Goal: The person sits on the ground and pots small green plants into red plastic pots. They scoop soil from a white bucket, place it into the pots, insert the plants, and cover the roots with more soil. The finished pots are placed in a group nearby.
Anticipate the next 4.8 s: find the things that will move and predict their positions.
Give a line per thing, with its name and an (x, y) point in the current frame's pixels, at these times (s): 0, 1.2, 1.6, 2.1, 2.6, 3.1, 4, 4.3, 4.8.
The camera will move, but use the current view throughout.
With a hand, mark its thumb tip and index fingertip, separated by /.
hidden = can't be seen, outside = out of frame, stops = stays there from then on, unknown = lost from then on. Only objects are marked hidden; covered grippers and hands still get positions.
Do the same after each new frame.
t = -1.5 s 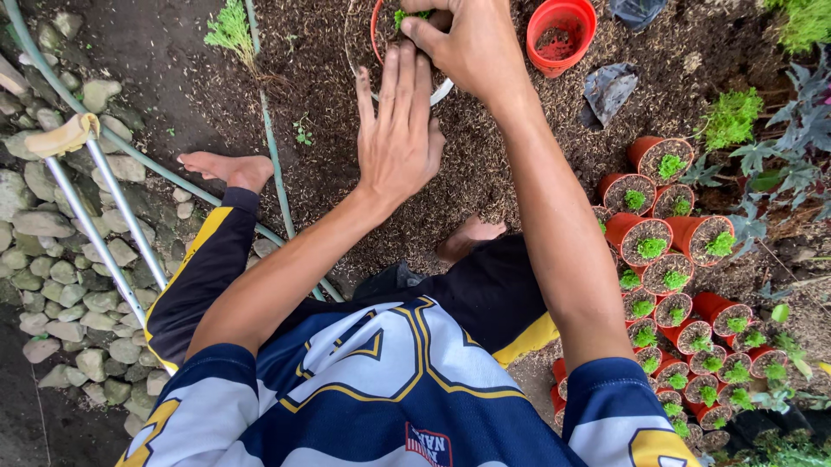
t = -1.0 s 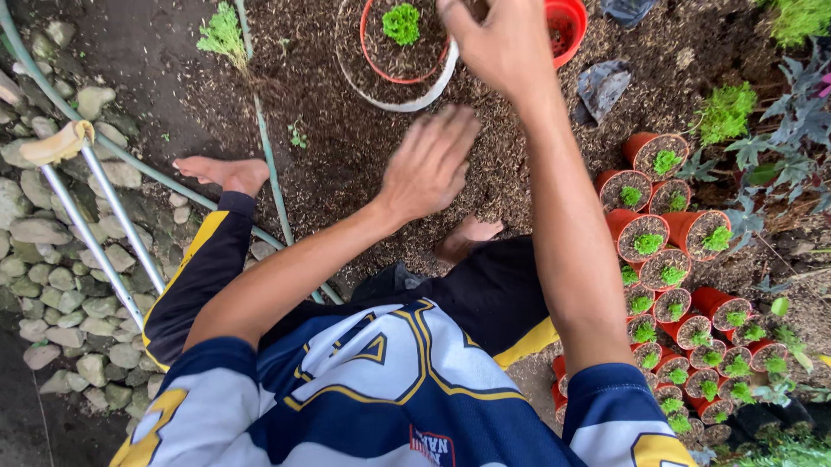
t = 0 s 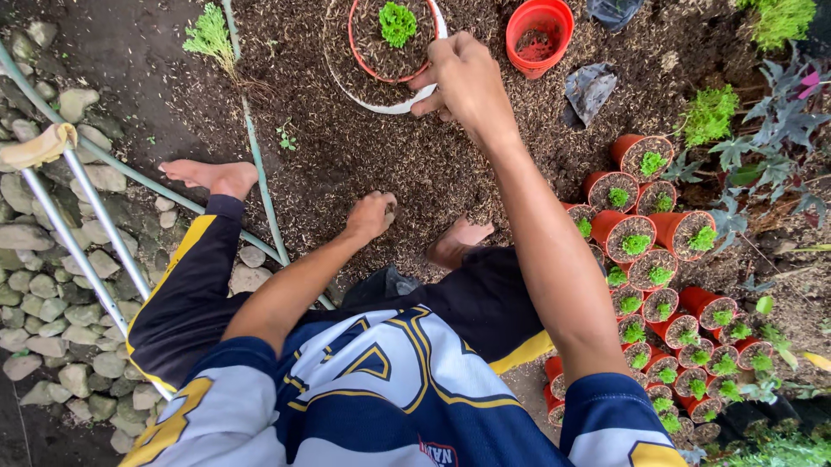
left hand: (403, 214)/(403, 198) (411, 108)/(355, 37) (418, 115)/(373, 45) (364, 95)/(343, 20) (432, 181)/(419, 131) (386, 220)/(392, 198) (396, 152)/(393, 137) (311, 75)/(312, 55) outside
right hand: (438, 45)/(434, 54) (438, 44)/(431, 61) (438, 45)/(430, 61) (410, 66)/(438, 43) (432, 22)/outside (384, 48)/outside (387, 47)/outside (370, 45)/(388, 3) (387, 43)/(397, 18)

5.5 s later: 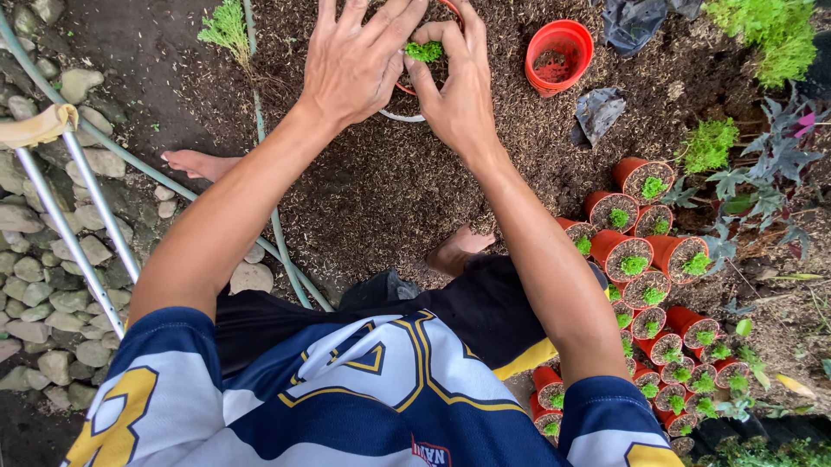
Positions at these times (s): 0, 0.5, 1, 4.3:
left hand: (392, 50)/outside (415, 113)/outside unknown
right hand: (413, 62)/(423, 41) (413, 66)/(425, 41) (457, 55)/(480, 23) (409, 74)/(456, 4)

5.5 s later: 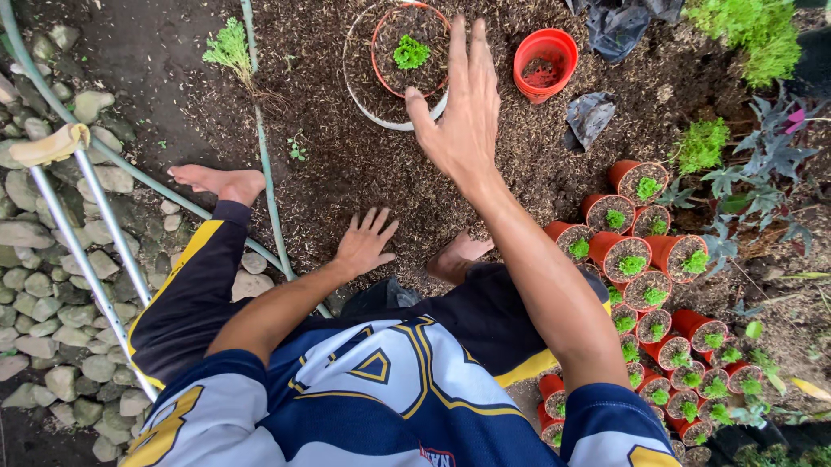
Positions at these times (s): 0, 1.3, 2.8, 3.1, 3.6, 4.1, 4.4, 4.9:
left hand: (401, 250)/(403, 209) (382, 123)/(360, 50) (352, 74)/(365, 4) (355, 45)/outside (344, 69)/(375, 3) (425, 181)/(434, 156) (401, 255)/(418, 227) (417, 169)/(422, 155)
right hand: (416, 96)/(469, 20) (406, 58)/(444, 8) (430, 83)/(459, 24) (435, 75)/(457, 16) (453, 53)/(463, 5) (442, 62)/(458, 16) (455, 73)/(459, 32) (463, 76)/(467, 39)

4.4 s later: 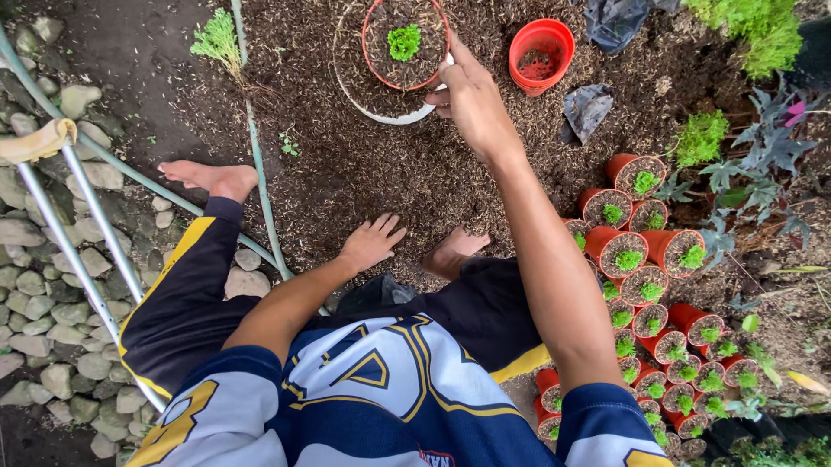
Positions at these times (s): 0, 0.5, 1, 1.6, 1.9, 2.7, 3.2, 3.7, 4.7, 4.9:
left hand: (396, 251)/(413, 222) (410, 165)/(415, 150) (432, 136)/(434, 82) (437, 136)/(445, 56) (441, 131)/(456, 54) (391, 112)/outside (387, 235)/(396, 209) (353, 110)/(351, 100) (426, 106)/outside (420, 106)/outside
right hand: (448, 66)/(452, 23) (456, 69)/(460, 30) (471, 55)/(467, 23) (476, 47)/(466, 29) (483, 36)/(471, 14) (394, 84)/(445, 19) (412, 79)/(462, 1) (430, 68)/(460, 7) (426, 78)/(461, 10) (428, 76)/(460, 7)

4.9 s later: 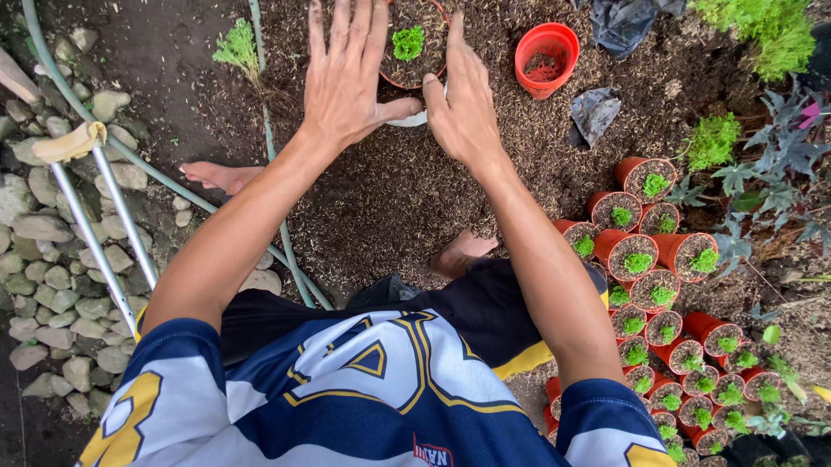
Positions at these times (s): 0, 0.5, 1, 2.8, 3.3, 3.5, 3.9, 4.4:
red pot with green seedling: (412, 44) (410, 46) (413, 42) (595, 171) (594, 171) (597, 169) (625, 145) (625, 145)
stack of red plastic pots: (545, 60) (545, 60) (545, 60) (545, 60) (545, 60) (545, 60) (545, 60) (551, 76)
left hand: (425, 108)/(371, 2) (375, 25)/(381, 7) (380, 22)/(388, 8) (624, 156)/(629, 153) unknown
right hand: (433, 79)/(464, 13) (449, 50)/(454, 27) (450, 45)/(450, 36) (613, 188)/(603, 184) (611, 186)/(597, 183) (616, 183)/(603, 182) (589, 164)/(561, 163) (567, 92)/(548, 97)

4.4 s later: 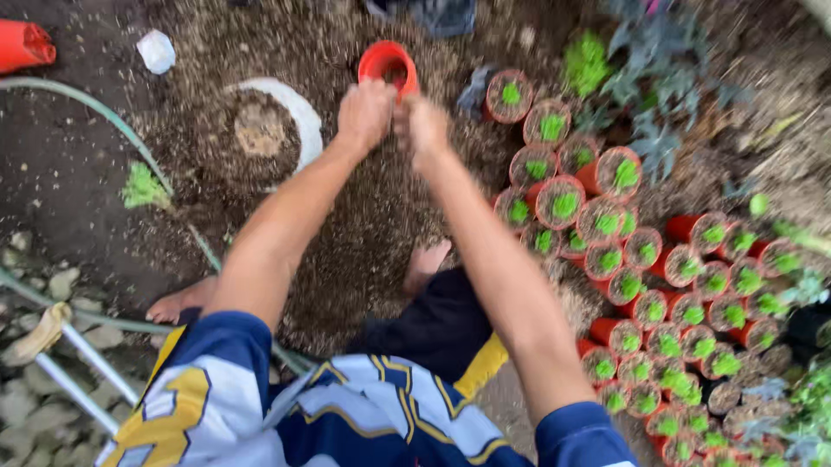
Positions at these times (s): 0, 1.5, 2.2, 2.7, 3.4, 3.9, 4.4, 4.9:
stack of red plastic pots: (388, 71) (367, 72) (373, 53) (394, 59) (385, 68) stops
empty red plastic pot: hidden (318, 90) (320, 142) (266, 119) (291, 116) (337, 63) (331, 70) (331, 72)
left hand: (396, 93)/(396, 90) (338, 136)/(336, 119) (327, 189)/(329, 170) (282, 174)/(280, 152) (295, 165)/(297, 147) (193, 111)/(138, 90) (316, 147)/(281, 98) (303, 108)/(255, 54)
right hand: (401, 78)/(391, 90) (405, 33)/(358, 45) (390, 28)/(388, 45) (388, 47)/(412, 49) (319, 64)/(326, 58) (350, 36)/(335, 36) (345, 41)/(331, 40) (341, 42)/(327, 42)

